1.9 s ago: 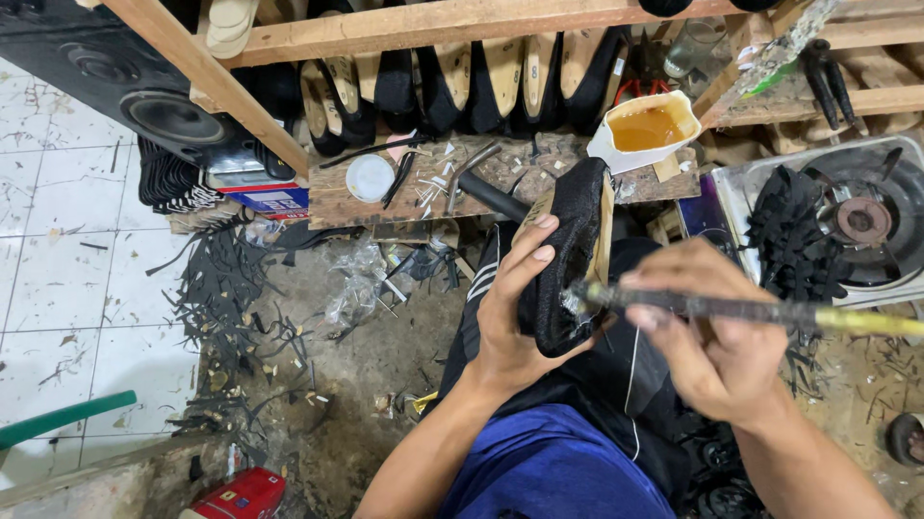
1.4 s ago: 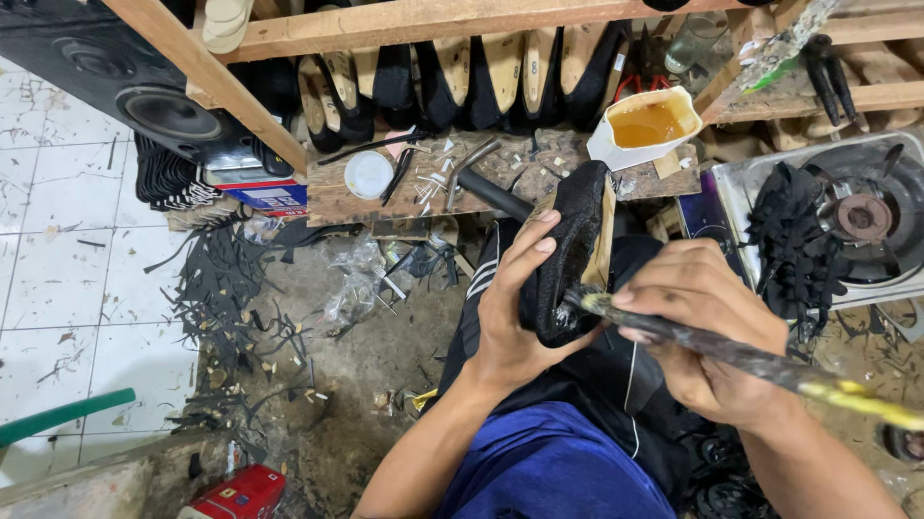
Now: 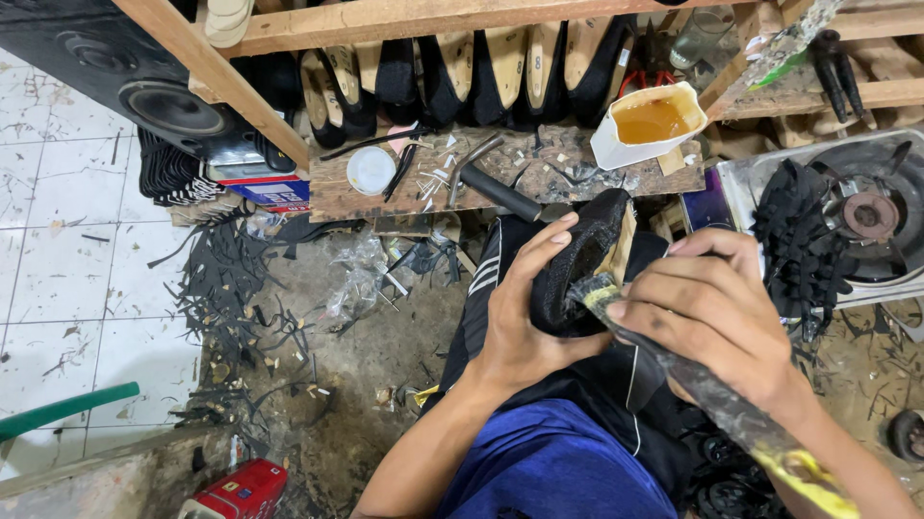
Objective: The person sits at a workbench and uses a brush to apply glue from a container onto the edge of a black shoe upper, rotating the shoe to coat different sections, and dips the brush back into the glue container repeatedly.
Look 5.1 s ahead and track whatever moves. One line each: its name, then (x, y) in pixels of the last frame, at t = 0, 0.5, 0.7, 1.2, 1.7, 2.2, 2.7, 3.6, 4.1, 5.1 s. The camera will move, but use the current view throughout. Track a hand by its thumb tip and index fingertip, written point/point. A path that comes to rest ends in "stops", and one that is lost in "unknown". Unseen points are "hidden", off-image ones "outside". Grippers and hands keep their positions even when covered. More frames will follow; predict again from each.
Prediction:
black shoe upper on wooden last: (583, 261) (585, 262) (588, 265) (588, 270) (588, 274) (579, 290) (580, 300) (574, 309) (548, 333) (495, 329)
glue brush with yellow-tipped handle: (710, 395) (706, 407) (698, 410) (700, 407) (700, 403) (697, 399) (689, 401) (695, 398) (746, 361) (749, 83)
left hand: (615, 330)/(566, 241) (616, 330)/(565, 236) (618, 331)/(567, 235) (615, 338)/(572, 239) (612, 340)/(569, 240) (620, 359)/(584, 249) (621, 373)/(589, 255) (606, 380)/(595, 261) (512, 322)/(549, 266) (429, 265)/(507, 241)
right hand: (619, 336)/(617, 308) (624, 348)/(618, 320) (618, 351)/(615, 323) (620, 342)/(617, 314) (622, 343)/(617, 318) (622, 342)/(616, 313) (624, 336)/(614, 309) (626, 336)/(623, 309) (652, 346)/(636, 320) (696, 104)/(706, 101)

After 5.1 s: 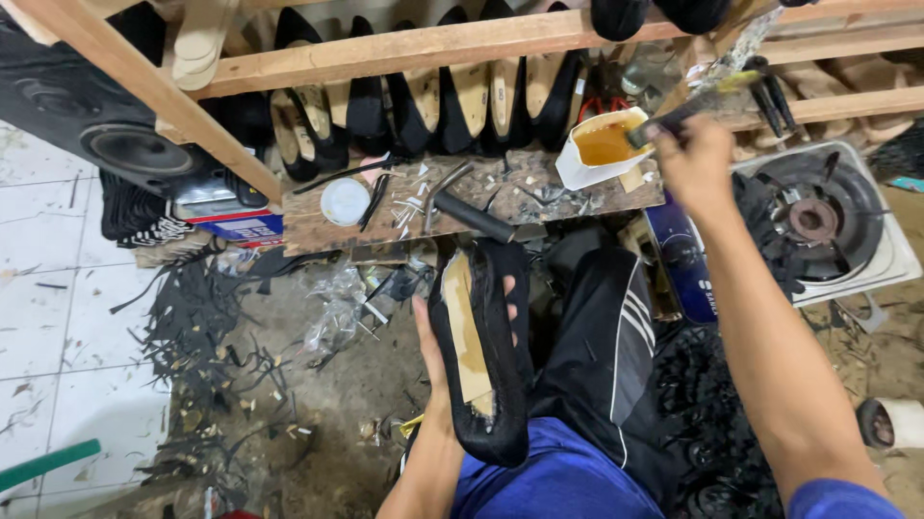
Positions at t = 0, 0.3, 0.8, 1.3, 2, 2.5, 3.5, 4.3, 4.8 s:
black shoe upper on wooden last: (479, 350) (488, 365) (517, 338) (540, 337) (543, 343) (540, 347) (540, 360) (539, 365) (541, 370)
glue brush with yellow-tipped handle: (693, 107) (629, 120) (685, 130) (686, 293) (691, 293) (689, 322) (649, 380) (644, 416) (683, 262)
left hand: (410, 291)/(485, 263) (410, 313)/(485, 290) (456, 307)/(481, 257) (505, 331)/(504, 247) (512, 339)/(510, 254) (501, 328)/(509, 249) (492, 315)/(519, 248) (491, 310)/(525, 248) (506, 329)/(535, 257)
right hand: (648, 127)/(657, 124) (613, 145)/(628, 140) (640, 163)/(645, 160) (591, 275)/(603, 251) (589, 270)/(603, 248) (591, 289)/(593, 269) (585, 330)/(576, 295) (584, 354)/(577, 335) (606, 304)/(602, 280)

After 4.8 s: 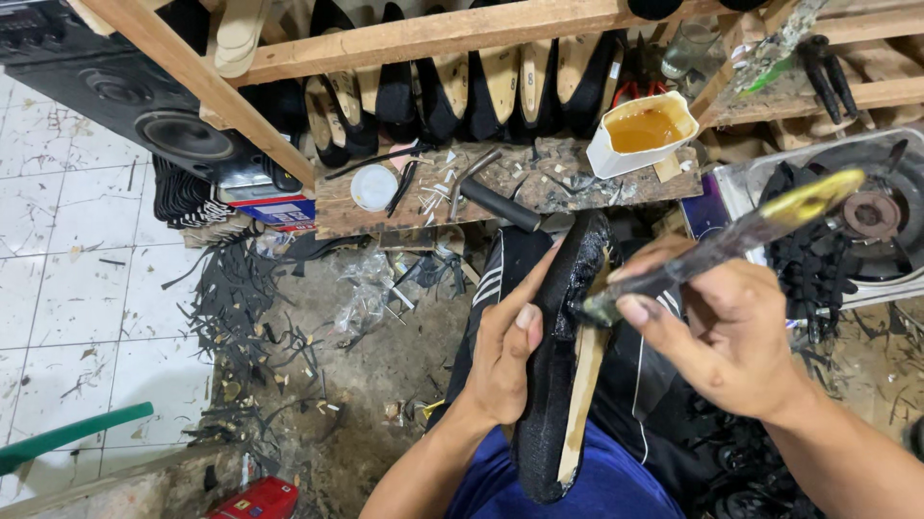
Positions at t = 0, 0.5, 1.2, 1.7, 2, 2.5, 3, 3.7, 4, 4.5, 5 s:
black shoe upper on wooden last: (563, 356) (557, 354) (521, 341) (535, 310) (561, 314) (558, 323) (557, 327) (557, 331) (556, 333) (554, 327) (558, 324)
glue brush with yellow-tipped handle: (718, 251) (671, 341) (664, 109) (714, 116) (698, 245) (733, 239) (707, 272) (684, 323) (678, 338) (668, 384) (660, 403)
left hand: (528, 313)/(562, 243) (520, 308)/(555, 245) (468, 314)/(531, 296) (493, 295)/(523, 262) (528, 310)/(536, 255) (532, 331)/(538, 261) (529, 328)/(539, 262) (525, 325)/(541, 263) (522, 323)/(543, 264) (515, 313)/(541, 258) (516, 306)/(545, 255)
right hand: (634, 292)/(630, 268) (607, 318)/(597, 292) (652, 135)/(670, 133) (664, 152)/(670, 140) (611, 246)/(619, 220) (622, 256)/(622, 232) (610, 273)/(610, 250) (617, 279)/(607, 262) (611, 309)/(607, 273) (610, 332)/(597, 303) (603, 349)/(596, 327)

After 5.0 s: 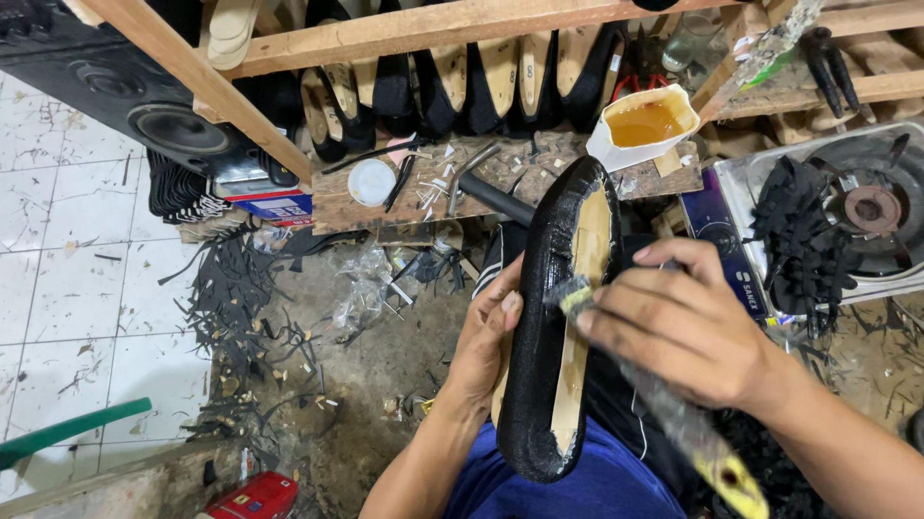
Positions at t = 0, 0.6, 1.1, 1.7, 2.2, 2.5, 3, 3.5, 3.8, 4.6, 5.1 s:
black shoe upper on wooden last: (557, 319) (557, 316) (557, 314) (558, 316) (566, 324) (567, 325) (562, 326) (515, 287) (507, 298) (560, 260) (557, 263)
glue brush with yellow-tipped handle: (661, 398) (655, 411) (650, 442) (670, 456) (742, 254) (738, 231) (754, 172) (736, 79) (667, 98) (683, 237) (708, 228)
left hand: (516, 301)/(545, 250) (515, 294)/(543, 249) (516, 291)/(538, 248) (524, 303)/(541, 247) (532, 316)/(549, 256) (535, 319)/(552, 256) (528, 317)/(548, 257) (467, 288)/(523, 271) (452, 317)/(510, 296) (521, 281)/(534, 233) (526, 297)/(529, 228)
right hand: (603, 344)/(596, 321) (598, 365)/(592, 345) (597, 379)/(588, 366) (611, 403)/(585, 372) (622, 305)/(623, 278) (633, 278)/(633, 254) (638, 213)/(643, 191) (683, 100)/(689, 90) (649, 123)/(666, 119) (603, 246)/(609, 221) (608, 254)/(606, 231)

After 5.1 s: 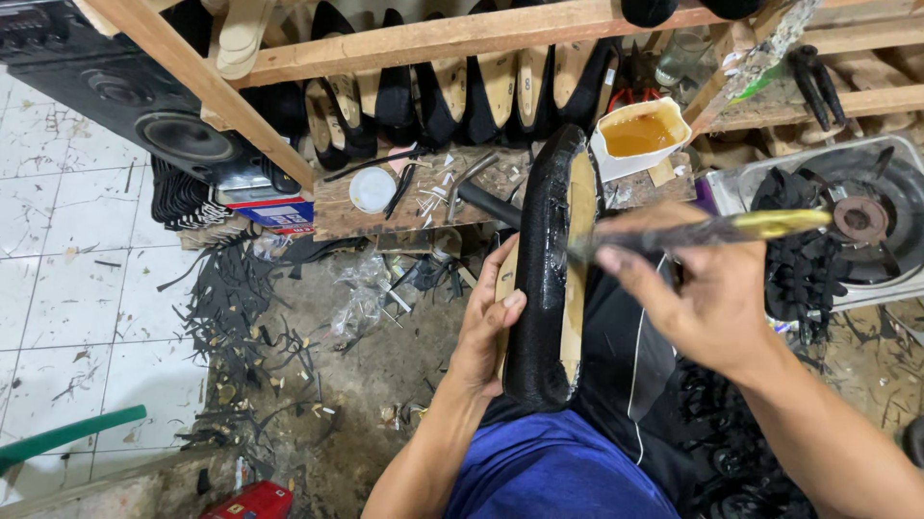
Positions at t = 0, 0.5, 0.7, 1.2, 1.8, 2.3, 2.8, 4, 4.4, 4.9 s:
black shoe upper on wooden last: (553, 268) (556, 268) (553, 264) (552, 263) (551, 260) (550, 258) (571, 275) (498, 289) (498, 282) (546, 247)
glue brush with yellow-tipped handle: (696, 234) (693, 244) (683, 282) (685, 312) (675, 361) (680, 354) (843, 159) (675, 112) (683, 102) (714, 225)
left hand: (523, 300)/(526, 235) (528, 301)/(528, 235) (525, 296)/(524, 232) (523, 298)/(522, 231) (519, 293)/(521, 229) (513, 290)/(518, 228) (512, 305)/(551, 247) (468, 315)/(455, 275) (485, 315)/(463, 272) (545, 289)/(521, 249)
right hand: (601, 258)/(600, 236) (607, 256)/(607, 230) (603, 291)/(597, 264) (611, 312)/(603, 282) (612, 349)/(593, 318) (602, 360)/(585, 333) (795, 170)/(766, 156) (657, 138)/(667, 130) (664, 133)/(684, 135) (635, 246)/(637, 228)

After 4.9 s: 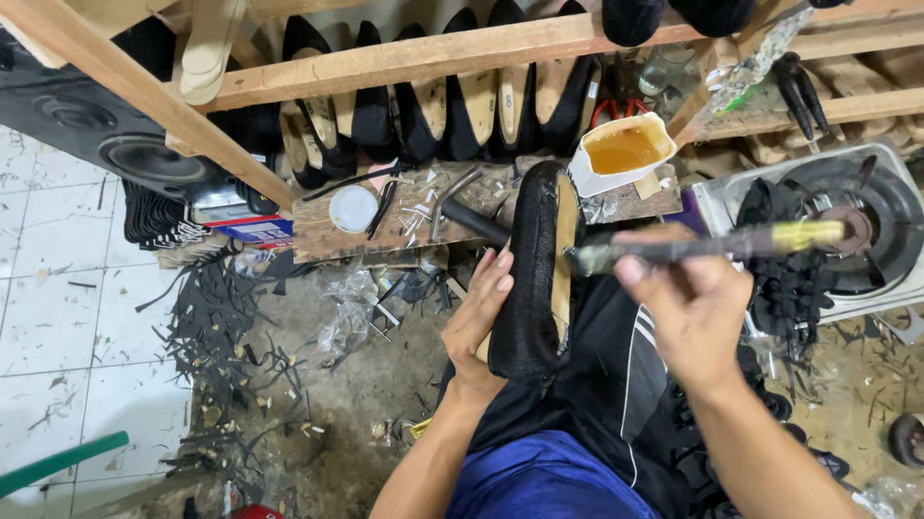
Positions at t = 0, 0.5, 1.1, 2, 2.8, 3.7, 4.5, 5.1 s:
black shoe upper on wooden last: (536, 271) (553, 294) (557, 303) (551, 297) (552, 298) (569, 314) (566, 312) (564, 307)
glue brush with yellow-tipped handle: (705, 247) (727, 344) (738, 262) (738, 336) (739, 340) (752, 342) (690, 447) (758, 306)
left hand: (535, 313)/(509, 275) (545, 339)/(532, 308) (550, 356)/(537, 323) (546, 342)/(531, 304) (551, 342)/(532, 300) (557, 346)/(541, 300) (558, 350)/(538, 296) (558, 352)/(548, 305)
right hand: (626, 267)/(627, 249) (618, 330)/(622, 304) (641, 292)/(637, 270) (628, 363)/(626, 332) (624, 366)/(625, 333) (631, 357)/(633, 325) (615, 366)/(623, 347) (651, 326)/(653, 302)

